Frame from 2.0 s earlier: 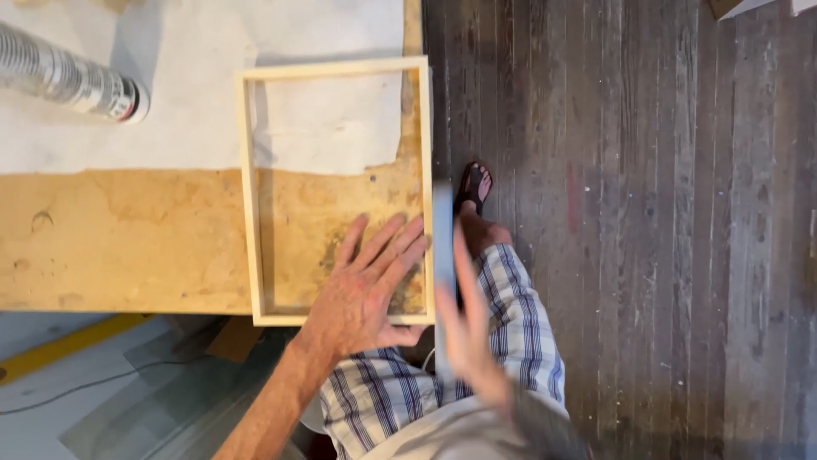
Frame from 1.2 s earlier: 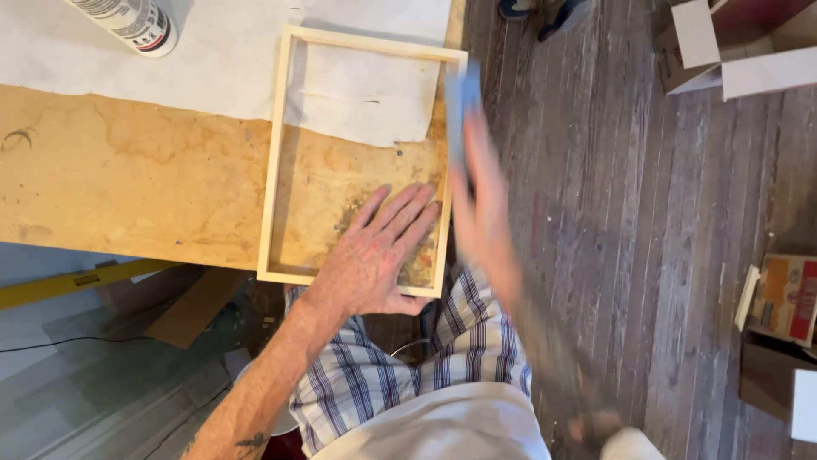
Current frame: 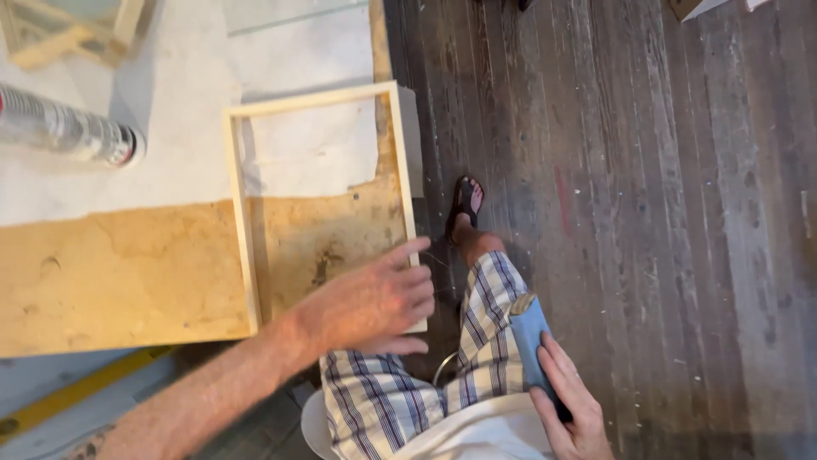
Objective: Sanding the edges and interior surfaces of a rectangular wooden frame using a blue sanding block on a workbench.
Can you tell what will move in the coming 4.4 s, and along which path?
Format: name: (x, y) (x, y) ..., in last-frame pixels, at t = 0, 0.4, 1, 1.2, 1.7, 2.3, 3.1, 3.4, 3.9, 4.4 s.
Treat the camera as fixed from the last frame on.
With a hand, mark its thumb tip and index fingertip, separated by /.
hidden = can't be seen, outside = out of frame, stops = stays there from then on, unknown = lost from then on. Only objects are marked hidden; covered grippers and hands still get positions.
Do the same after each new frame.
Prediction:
blue sanding block: (539, 364) (557, 357) (551, 349) (549, 348) (559, 346) (551, 344) (410, 89) (431, 173) (435, 203) (430, 261)
right hand: (534, 392)/(540, 349) (550, 377)/(562, 331) (548, 364)/(559, 321) (544, 362)/(556, 318) (555, 353)/(570, 308) (544, 348)/(560, 302) (406, 83)/(418, 41) (420, 173)/(435, 128) (423, 190)/(438, 150) (422, 245)/(436, 199)

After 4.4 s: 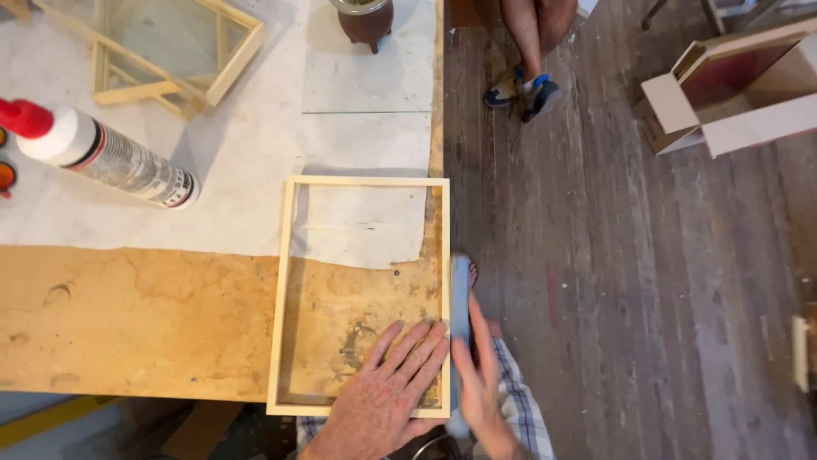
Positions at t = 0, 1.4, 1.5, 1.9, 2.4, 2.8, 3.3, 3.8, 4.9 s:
rectangular wooden frame: (363, 294) (362, 295) (359, 294) (359, 294) (359, 294) (358, 300) (350, 306) (338, 307) (328, 325)
blue sanding block: (460, 345) (513, 209) (522, 255) (545, 368) (554, 392) (581, 413) (574, 415) (539, 428) (485, 403)
left hand: (451, 426)/(450, 338) (470, 408)/(463, 334) (472, 378)/(460, 321) (415, 172)/(434, 165) (429, 408)/(448, 418) (339, 202)/(351, 197) (238, 301)/(229, 311) (235, 316)/(226, 327) (434, 424)/(448, 362)
right hand: (455, 328)/(469, 286) (514, 207)/(526, 174) (525, 252)/(535, 219) (549, 364)/(557, 331) (558, 386)/(567, 350) (588, 407)/(597, 367) (581, 405)/(594, 362) (540, 419)/(552, 371) (486, 400)/(499, 355)

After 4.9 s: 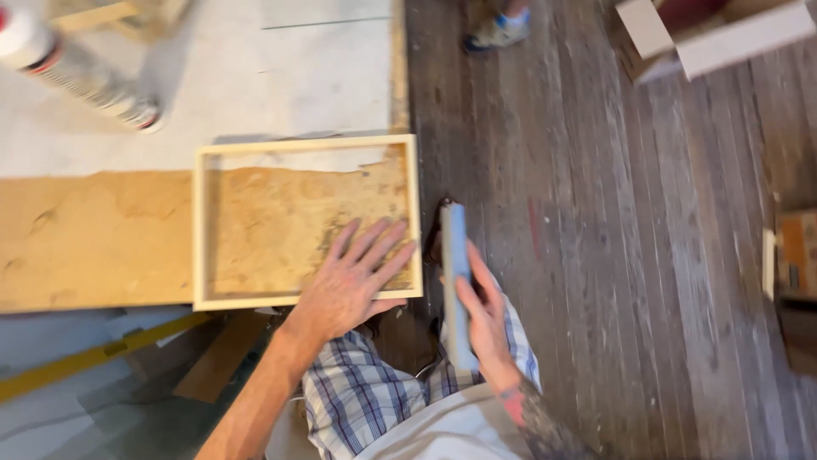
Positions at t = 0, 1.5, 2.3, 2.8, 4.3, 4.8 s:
blue sanding block: (458, 287) (429, 223) (425, 204) (424, 165) (427, 177) (426, 228)
right hand: (459, 282)/(470, 246) (427, 217)/(436, 181) (420, 191)/(433, 156) (422, 164)/(433, 128) (423, 178)/(433, 142) (420, 222)/(432, 186)

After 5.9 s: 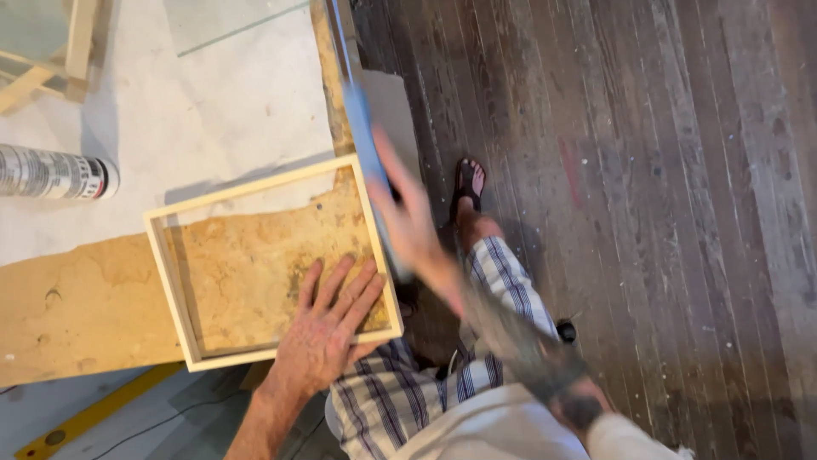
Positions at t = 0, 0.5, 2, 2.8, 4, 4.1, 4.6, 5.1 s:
blue sanding block: (375, 179) (378, 204) (392, 244) (371, 267) (553, 378) (565, 382) (553, 379) (549, 377)
left hand: (391, 344)/(382, 277) (387, 343)/(378, 276) (390, 333)/(375, 270) (388, 331)/(368, 267) (338, 228)/(327, 247) (307, 111)/(309, 58) (359, 371)/(403, 382) (324, 110)/(285, 54)
right hand: (375, 193)/(380, 146) (377, 214)/(383, 167) (387, 248)/(398, 197) (370, 271)/(356, 227) (548, 374)/(568, 320) (560, 377)/(580, 324) (550, 374)/(566, 322) (544, 372)/(561, 318)

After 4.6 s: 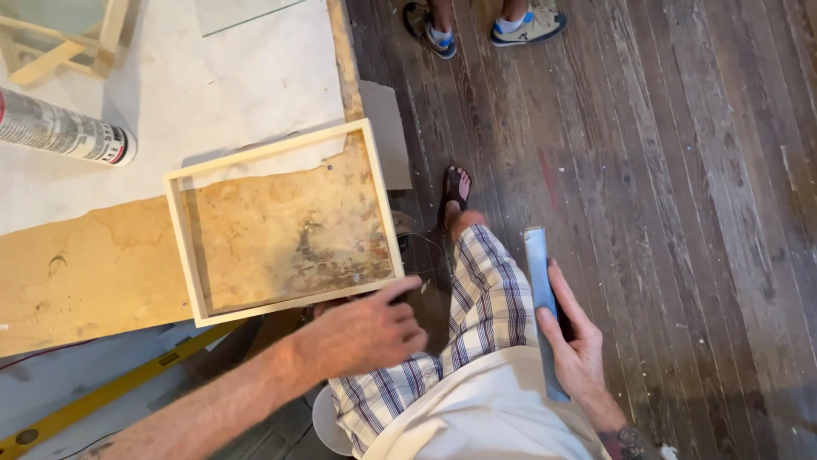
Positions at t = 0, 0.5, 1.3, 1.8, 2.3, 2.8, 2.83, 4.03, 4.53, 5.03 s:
rectangular wooden frame: (283, 225) (283, 225) (316, 255) (203, 345) (109, 339) (49, 378) (56, 378) (192, 416) (295, 341) (315, 322)
blue sanding block: (545, 314) (545, 310) (572, 262) (547, 243) (497, 233) (320, 184) (320, 186) (334, 193) stops
left hand: (367, 319)/(409, 327) (343, 76)/(310, 27) (212, 220)/(208, 198) outside outside/(69, 458) outside/(24, 459) outside/(29, 458) outside/(178, 449) (227, 452)/(237, 424) (241, 424)/(255, 402)
right hand: (542, 311)/(554, 267) (537, 308)/(550, 263) (554, 281)/(574, 241) (521, 269)/(535, 225) (460, 270)/(466, 216) (295, 234)/(255, 204) (292, 234)/(253, 205) (300, 394)/(288, 358) unknown

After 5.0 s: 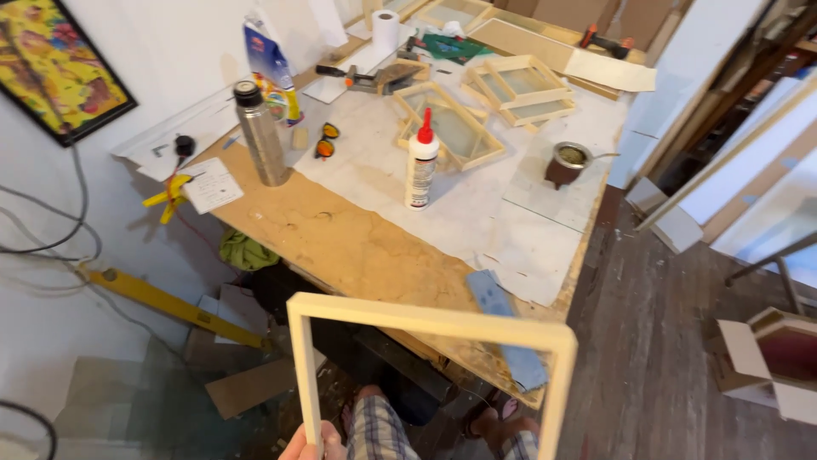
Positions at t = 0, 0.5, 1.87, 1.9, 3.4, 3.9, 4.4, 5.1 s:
rectangular wooden frame: (430, 402) (693, 213) (519, 64) (518, 61) (523, 66) stops
white glue bottle with red nozzle: (423, 166) (423, 166) (423, 166) (423, 166) (423, 166) (423, 166) (423, 166) (354, 160)
left hand: (316, 427)/(339, 420) (438, 304)/(437, 271) (458, 101)/(444, 91) (466, 84)/(453, 70) (429, 362)/(438, 356) unknown
right hand: (478, 438)/(474, 411) (522, 316)/(513, 295) (555, 93)/(547, 86) (553, 91)/(548, 87) (630, 75)/(622, 80) unknown

